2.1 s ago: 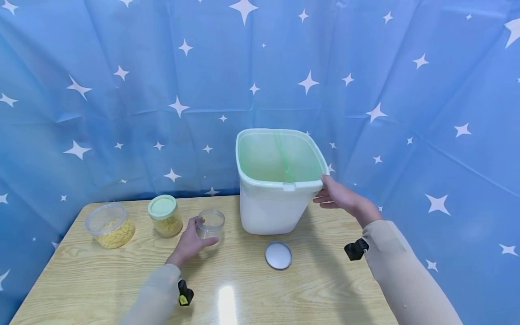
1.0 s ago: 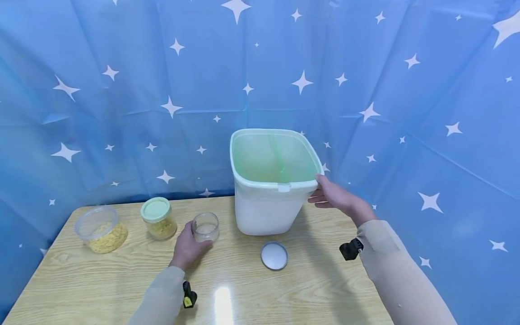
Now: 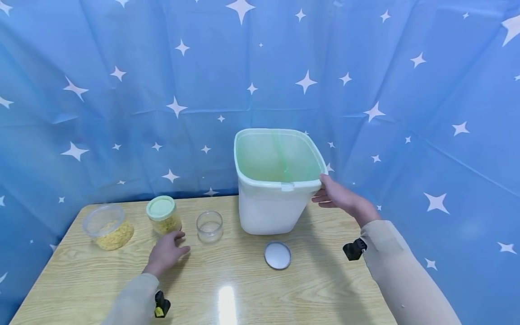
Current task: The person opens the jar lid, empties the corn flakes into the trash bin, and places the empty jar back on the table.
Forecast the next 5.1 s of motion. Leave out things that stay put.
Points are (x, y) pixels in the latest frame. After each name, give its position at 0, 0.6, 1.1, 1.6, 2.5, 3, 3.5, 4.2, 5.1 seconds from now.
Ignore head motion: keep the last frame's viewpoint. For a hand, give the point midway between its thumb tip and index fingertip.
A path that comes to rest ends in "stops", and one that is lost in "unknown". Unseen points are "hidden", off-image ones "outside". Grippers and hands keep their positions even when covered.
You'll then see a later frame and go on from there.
clear corn flakes jar: (165, 219) (165, 219) (166, 219) (166, 219) (167, 221) (165, 223) (165, 225) (169, 235) (190, 249)
green jar lid: (161, 207) (161, 207) (161, 208) (161, 208) (162, 210) (160, 211) (161, 212) (165, 222) (190, 231)
left hand: (192, 240) (165, 237) (170, 230) (170, 228) (173, 227) (172, 229) (173, 230) (178, 240) (199, 254)
right hand: (320, 183) (319, 183) (320, 182) (320, 181) (320, 181) (319, 182) (320, 182) (321, 183) (308, 222)

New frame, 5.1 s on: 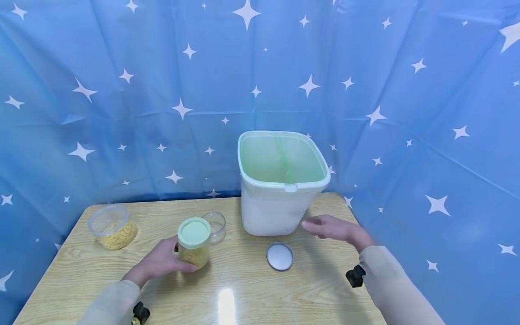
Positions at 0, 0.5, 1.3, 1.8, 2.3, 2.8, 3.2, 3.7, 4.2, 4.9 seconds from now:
clear corn flakes jar: (194, 248) (208, 255) (226, 257) (225, 260) (226, 262) (225, 260) (223, 265) (226, 261) stops
green jar lid: (194, 231) (211, 238) (235, 243) (237, 245) (236, 247) (237, 246) (233, 252) (237, 250) (237, 247) (240, 250)
left hand: (202, 254) (216, 261) (233, 264) (233, 267) (233, 270) (232, 267) (231, 270) (230, 266) stops
right hand: (310, 223) (280, 244) (241, 248) (244, 251) (242, 253) (240, 251) (238, 255) (241, 251) stops

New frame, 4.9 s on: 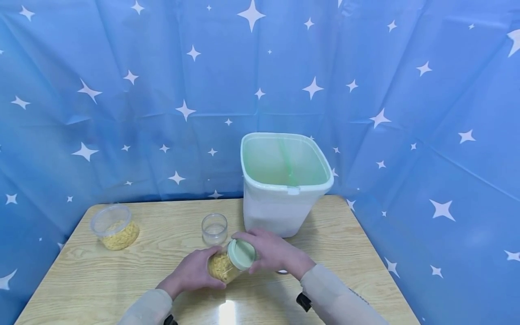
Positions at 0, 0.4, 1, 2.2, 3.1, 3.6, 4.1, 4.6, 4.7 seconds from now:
clear corn flakes jar: (227, 263) (225, 261) (226, 261) (226, 263) (226, 262) (224, 262) (218, 261) stops
green jar lid: (242, 253) (240, 250) (241, 250) (240, 251) (244, 250) (253, 247) (266, 248) (261, 253) (260, 255)
left hand: (231, 267) (230, 267) (230, 266) (232, 268) (230, 268) (226, 267) (220, 266) stops
right hand: (246, 256) (246, 251) (246, 254) (245, 255) (246, 252) (254, 248) (270, 248) (267, 255) (265, 256)

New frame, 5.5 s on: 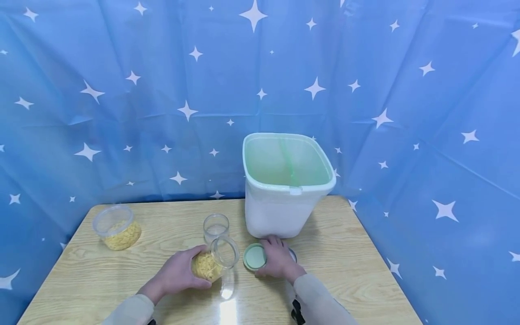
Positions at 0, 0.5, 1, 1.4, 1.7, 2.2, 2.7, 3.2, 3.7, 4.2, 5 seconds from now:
clear corn flakes jar: (214, 260) (213, 260) (212, 258) (207, 251) (202, 239) (198, 206) (206, 184) (217, 167) (226, 158) (231, 150) (240, 147)
left hand: (216, 266) (215, 266) (213, 264) (209, 257) (204, 245) (200, 215) (207, 190) (218, 175) (224, 166) (225, 160) (233, 145)
right hand: (264, 259) (264, 264) (278, 259) (305, 244) (320, 237) (337, 220) (345, 191) (336, 186) (332, 186) (328, 186) (327, 185)

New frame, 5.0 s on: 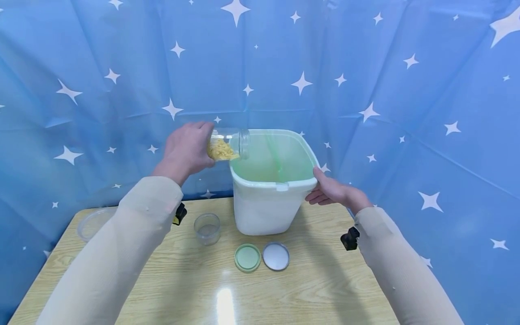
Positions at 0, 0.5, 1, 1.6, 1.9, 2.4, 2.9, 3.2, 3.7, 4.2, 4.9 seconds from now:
clear corn flakes jar: (226, 145) (232, 146) (235, 147) (240, 148) (242, 148) (244, 148) (248, 150) stops
left hand: (219, 143) (223, 141) (225, 142) (228, 141) (232, 143) (234, 142) (236, 140) stops

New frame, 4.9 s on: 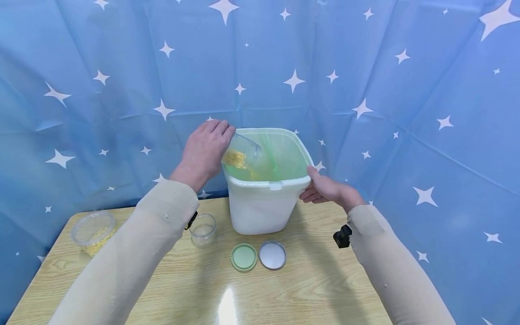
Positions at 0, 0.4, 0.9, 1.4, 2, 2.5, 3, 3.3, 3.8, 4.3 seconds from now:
clear corn flakes jar: (240, 151) (240, 152) (242, 151) (241, 152) (237, 149) (237, 151) (235, 150) (230, 150) (217, 150) (194, 155)
left hand: (230, 142) (231, 141) (233, 141) (232, 140) (229, 139) (229, 138) (225, 139) (219, 140) (210, 152) (189, 161)

